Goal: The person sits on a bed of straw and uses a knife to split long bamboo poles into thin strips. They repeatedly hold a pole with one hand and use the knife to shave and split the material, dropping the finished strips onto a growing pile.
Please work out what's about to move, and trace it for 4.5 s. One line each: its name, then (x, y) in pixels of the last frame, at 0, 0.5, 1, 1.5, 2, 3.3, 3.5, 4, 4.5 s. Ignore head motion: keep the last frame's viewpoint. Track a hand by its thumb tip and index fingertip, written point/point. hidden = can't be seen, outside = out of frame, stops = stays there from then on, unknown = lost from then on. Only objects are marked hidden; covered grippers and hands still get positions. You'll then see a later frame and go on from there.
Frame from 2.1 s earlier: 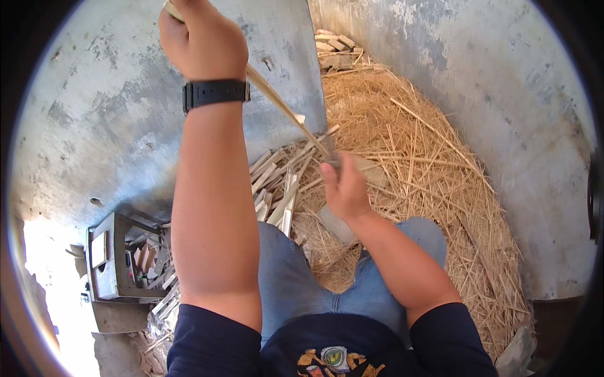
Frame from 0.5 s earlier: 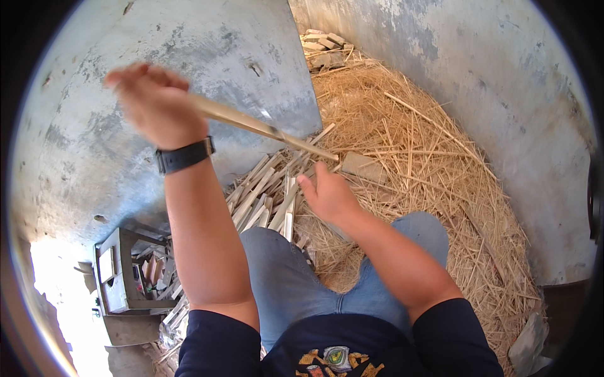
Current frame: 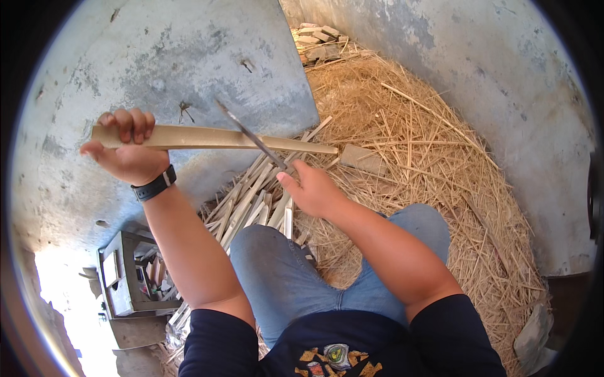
long split bamboo slat: (231, 139) (233, 144) (230, 154) (228, 160) (228, 165) (237, 172) (231, 176) (219, 183) (215, 187)
machete with wooden handle: (261, 145) (269, 143) (272, 148) (255, 159) (257, 165) (319, 163) (260, 177) (280, 160) (318, 100)
left hand: (77, 162)/(113, 119) (80, 180)/(110, 141) (99, 169)/(113, 168) (101, 179)/(110, 183) (105, 187)/(114, 192) (105, 207)/(113, 206) (109, 216)/(119, 215) (88, 251)/(98, 253) (100, 288)/(101, 281)
right hand: (281, 177)/(295, 176) (291, 175)/(306, 174) (289, 180)/(301, 179) (279, 194)/(289, 188) (286, 205)/(291, 196) (321, 196)/(327, 189) (292, 208)/(295, 195) (298, 199)/(306, 188) (304, 139)/(308, 132)

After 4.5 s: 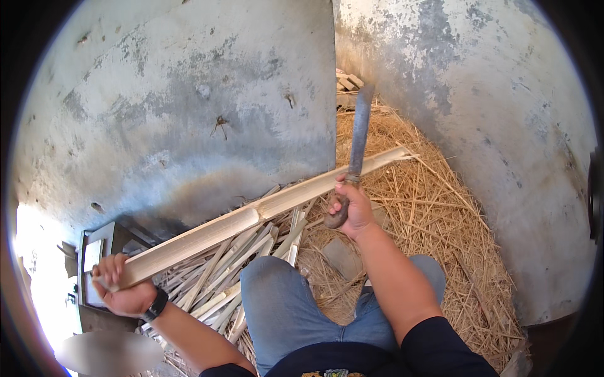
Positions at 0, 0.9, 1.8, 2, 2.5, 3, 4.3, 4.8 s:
long split bamboo slat: (257, 213) (387, 141) (278, 203) (271, 208) (263, 208) (264, 216) (290, 175) (333, 147)
machete with wooden handle: (357, 154) (363, 131) (395, 146) (389, 146) (382, 155) (394, 146) (367, 151) (385, 212)
left hand: (94, 281)/(97, 275) (306, 199)/(305, 207) (211, 255)/(208, 259) (213, 262)/(209, 268) (205, 264)/(203, 271) (236, 226)/(223, 229) (239, 140)/(254, 151) (314, 106)/(318, 121)
right hand: (338, 186)/(340, 179) (370, 177)/(373, 164) (403, 178)/(406, 177) (393, 180)/(397, 175) (387, 176)/(388, 171) (376, 178)/(381, 175) (371, 182)/(375, 178) (389, 236)/(394, 232)

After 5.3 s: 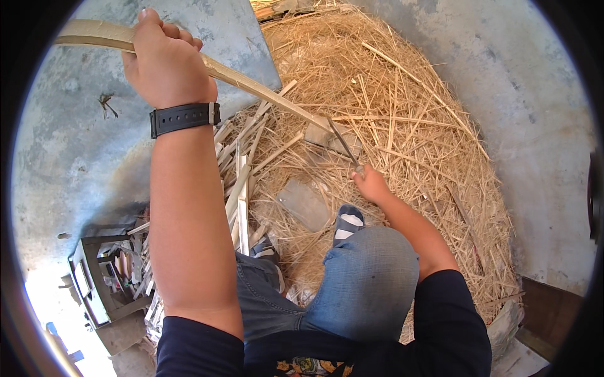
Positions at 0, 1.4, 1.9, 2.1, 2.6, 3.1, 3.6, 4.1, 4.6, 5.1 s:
long split bamboo slat: (213, 68) (205, 75) (205, 76) (206, 76) (202, 82) (203, 81) (200, 81) (199, 83) (204, 82) (205, 83)
machete with wooden handle: (347, 151) (342, 146) (345, 150) (348, 140) (343, 146) (344, 145) (343, 145) (357, 141) (349, 150) (348, 147)
left hand: (147, 15)/(162, 30) (139, 28)/(147, 38) (138, 31)/(145, 46) (138, 32)/(146, 44) (136, 39)/(141, 57) (136, 38)/(141, 53) (135, 41)/(140, 56) (132, 44)/(141, 56) (137, 39)/(142, 54) (137, 45)/(141, 59)
right hand: (355, 172)/(363, 169) (350, 165)/(357, 167) (351, 171)/(360, 172) (359, 160)/(363, 166) (354, 162)/(357, 170) (355, 164)/(360, 168) (353, 167)/(360, 169) (364, 154)/(360, 160) (359, 161)/(356, 167) (352, 166)/(358, 164)

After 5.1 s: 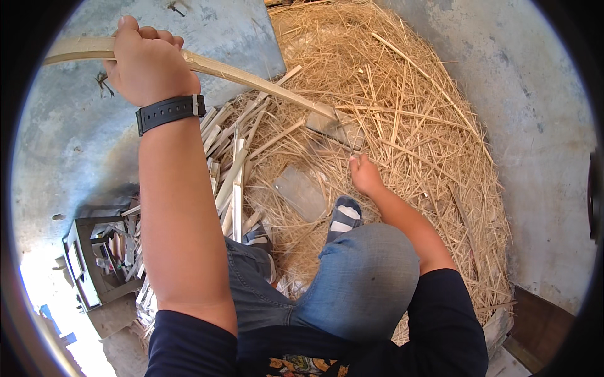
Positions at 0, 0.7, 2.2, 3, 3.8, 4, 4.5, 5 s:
long split bamboo slat: (198, 62) (194, 67) (128, 133) (168, 144) (212, 133) (194, 142) (164, 165) (167, 171)
machete with wooden handle: (348, 138) (349, 136) (389, 83) (268, 21) (313, 17) (307, 34) (246, 63) (203, 112)
right hand: (351, 157)/(358, 156) (355, 157)/(358, 159) (387, 128)/(394, 119) (238, 114)/(248, 93) (272, 87)/(281, 76) (292, 115)/(303, 100) (288, 124)/(300, 107) (272, 144)/(275, 124)

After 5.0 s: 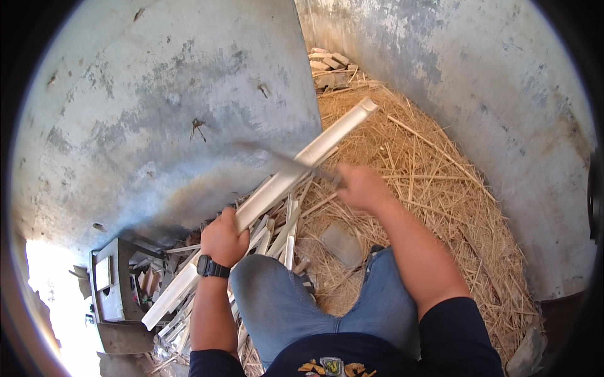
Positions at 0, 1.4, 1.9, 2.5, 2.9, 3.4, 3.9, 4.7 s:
long split bamboo slat: (261, 200) (265, 191) (241, 180) (320, 176) (319, 186) (286, 168) (301, 164) (299, 161)
machete with wooden handle: (297, 164) (372, 146) (395, 123) (391, 119) (410, 116) (350, 170) (286, 172) (292, 166)
left hand: (241, 229)/(232, 217) (208, 259)/(202, 252) (228, 222)/(216, 219) (290, 220)/(274, 181) (246, 251)/(247, 237) (243, 229)/(229, 220) (251, 227)/(240, 220) (258, 227)/(247, 221)
right hand: (340, 188)/(342, 176) (375, 168)/(379, 159) (374, 153)/(377, 151) (372, 149)/(372, 144) (392, 143)/(390, 137) (348, 180)/(350, 166) (331, 193)/(331, 180) (336, 190)/(337, 178)

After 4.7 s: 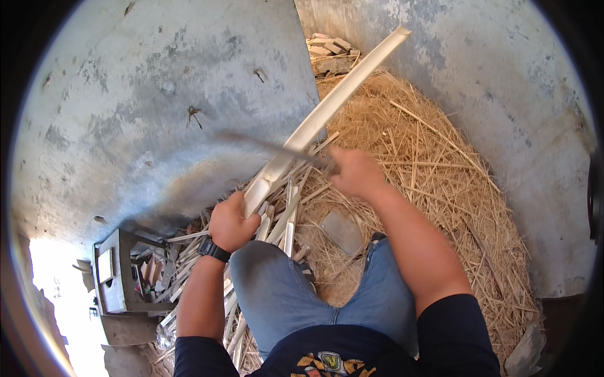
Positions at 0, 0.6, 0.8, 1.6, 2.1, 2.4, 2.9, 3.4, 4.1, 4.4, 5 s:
long split bamboo slat: (294, 146) (289, 158) (281, 162) (293, 159) (285, 160) (283, 170) (282, 171) (273, 182) (265, 188) (266, 188) (270, 190)
machete with wooden handle: (288, 152) (286, 159) (324, 144) (275, 176) (286, 158) (295, 152) (272, 182) (320, 125) (312, 133) (285, 172) (325, 125)
left hand: (254, 215)/(242, 209) (245, 232)/(242, 224) (241, 232)/(238, 225) (241, 232)/(230, 226) (236, 234)/(227, 224) (233, 241)/(224, 232) (228, 252)/(218, 245) (220, 265)/(211, 259) (198, 281)/(190, 275) (200, 280)/(191, 270) (196, 282)/(188, 268)
right hand: (333, 176)/(334, 163) (334, 178)/(333, 165) (342, 167)/(342, 155) (328, 185)/(330, 171) (331, 179)/(333, 169) (335, 175)/(337, 166) (327, 183)/(329, 172) (348, 165)/(350, 156) (349, 167)/(352, 158) (337, 180)/(340, 169) (357, 161)/(359, 150)

